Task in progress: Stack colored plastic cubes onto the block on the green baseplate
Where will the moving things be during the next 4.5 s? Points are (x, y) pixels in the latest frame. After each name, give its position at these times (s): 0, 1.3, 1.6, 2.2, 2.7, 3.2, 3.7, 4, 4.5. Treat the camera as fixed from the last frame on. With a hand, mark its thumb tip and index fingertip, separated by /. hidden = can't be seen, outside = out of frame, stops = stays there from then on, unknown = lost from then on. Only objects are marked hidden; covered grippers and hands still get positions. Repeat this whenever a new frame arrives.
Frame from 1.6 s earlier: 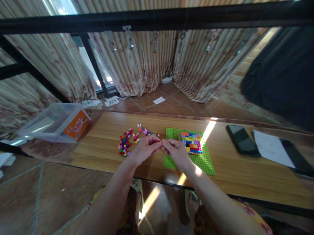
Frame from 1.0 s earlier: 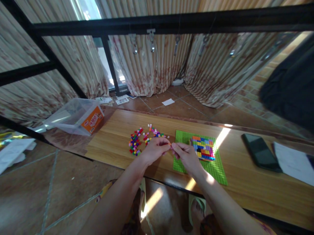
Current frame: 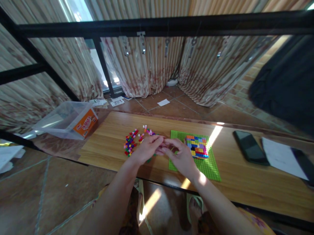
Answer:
small red cube: (163, 140) (205, 144) (206, 145) (203, 142) hidden hidden hidden hidden hidden
left hand: (166, 139)/(169, 141) (185, 149)/(185, 146) (185, 149)/(185, 147) (181, 148)/(181, 145) (153, 131)/(152, 130) (132, 145)/(135, 143) (118, 136)/(123, 134) (128, 135)/(129, 133) (136, 136)/(138, 135)
right hand: (164, 149)/(163, 142) (209, 145)/(203, 146) (209, 145)/(204, 144) (204, 140)/(201, 142) (205, 142)/(202, 143) (209, 141)/(207, 142) (207, 143)/(208, 143) (204, 145)/(204, 143) (203, 144)/(204, 143)

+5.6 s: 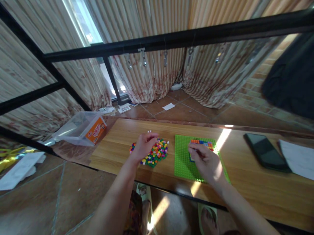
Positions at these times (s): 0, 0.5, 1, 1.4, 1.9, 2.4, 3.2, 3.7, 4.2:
small red cube: (153, 140) (178, 144) (170, 143) (168, 140) (185, 152) (215, 152) (215, 156) (212, 155) hidden
left hand: (158, 140)/(160, 138) (180, 146)/(176, 144) (170, 142)/(168, 141) (166, 142)/(167, 138) (188, 152)/(186, 154) (192, 154)/(190, 150) (196, 157)/(194, 152) (194, 157)/(192, 153) (154, 144)/(157, 144)
right hand: (191, 150)/(188, 147) (179, 147)/(179, 147) (175, 148)/(174, 148) (170, 153)/(165, 152) (187, 153)/(182, 152) (216, 153)/(214, 153) (210, 151)/(213, 150) (225, 145)/(228, 150) (208, 145)/(209, 148)

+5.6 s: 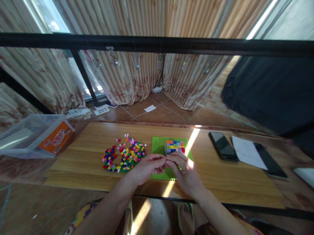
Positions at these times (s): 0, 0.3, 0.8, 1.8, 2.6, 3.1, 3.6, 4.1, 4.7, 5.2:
small red cube: (166, 159) (193, 147) (175, 153) (172, 153) hidden hidden hidden hidden hidden hidden
small orange cube: hidden hidden hidden hidden hidden hidden hidden (128, 139) (168, 162) (175, 154)
left hand: (168, 161)/(168, 165) (168, 160)/(168, 161) (166, 157)/(168, 157) (167, 158)/(169, 157) (122, 150)/(126, 151) (116, 146)/(122, 144) (117, 143)/(122, 141) (127, 140)/(129, 143) (170, 164)/(171, 165) (163, 151)/(164, 151)
right hand: (169, 162)/(164, 161) (193, 148)/(191, 148) (178, 152)/(176, 154) (175, 156)/(170, 154) (180, 152)/(178, 149) (175, 154)/(172, 152) (174, 157)/(171, 154) (172, 158)/(169, 155) (170, 166)/(166, 162) (177, 155)/(176, 155)

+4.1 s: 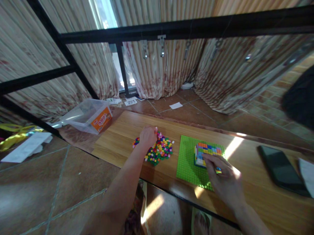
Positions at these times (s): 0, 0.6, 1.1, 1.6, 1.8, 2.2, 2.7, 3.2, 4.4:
small orange cube: (156, 131) (201, 165) (207, 158) (205, 156) stops
left hand: (155, 132)/(156, 135) (204, 168)/(204, 169) (193, 151)/(194, 151) (204, 156)/(198, 150) (205, 156)/(197, 150) (204, 156)/(196, 150) (179, 136)/(178, 133) (159, 125)/(157, 124) (139, 158)/(145, 157)
right hand: (207, 162)/(202, 158) (204, 170)/(199, 164) (211, 161)/(208, 159) (210, 158)/(208, 157) (210, 157)/(207, 159) (211, 161)/(205, 159) (226, 154)/(221, 152) (173, 163)/(168, 161) (167, 160)/(163, 157)

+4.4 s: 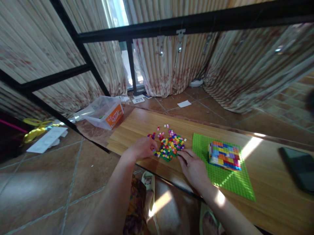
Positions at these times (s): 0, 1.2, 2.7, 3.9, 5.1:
small purple cube: hidden (197, 153) (267, 152) (214, 154) (213, 156)
left hand: (152, 153)/(157, 153) (201, 157)/(197, 154) (215, 156)/(217, 154) (208, 156)/(214, 154) (207, 155)/(211, 151)
right hand: (180, 157)/(176, 154) (201, 155)/(196, 156) (275, 153)/(269, 153) (220, 158)/(215, 157) (231, 160)/(226, 150)

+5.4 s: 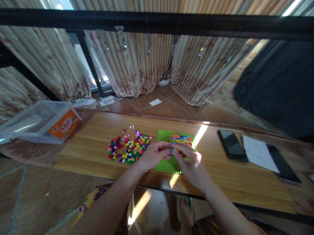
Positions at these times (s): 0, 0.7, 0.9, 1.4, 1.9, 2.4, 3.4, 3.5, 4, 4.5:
small purple cube: (171, 151) (192, 146) (175, 153) (147, 158) (143, 158) (143, 158) (143, 158) (143, 158) hidden hidden
small pink-red cube: hidden hidden hidden hidden (139, 141) (152, 151) (153, 154) (150, 155) hidden hidden
left hand: (172, 152)/(174, 148) (166, 149)/(168, 146) (142, 138)/(144, 137) (128, 144)/(132, 144) (138, 144)/(143, 143) (151, 151)/(153, 152) (135, 148)/(136, 149) (135, 149)/(135, 150) (131, 149)/(131, 151) (128, 148)/(131, 149)
right hand: (176, 152)/(171, 148) (195, 148)/(192, 145) (178, 156)/(174, 155) (151, 158)/(147, 157) (153, 157)/(148, 156) (153, 152)/(152, 151) (154, 156)/(150, 153) (152, 158)/(148, 156) (145, 167)/(140, 163) (148, 163)/(143, 161)

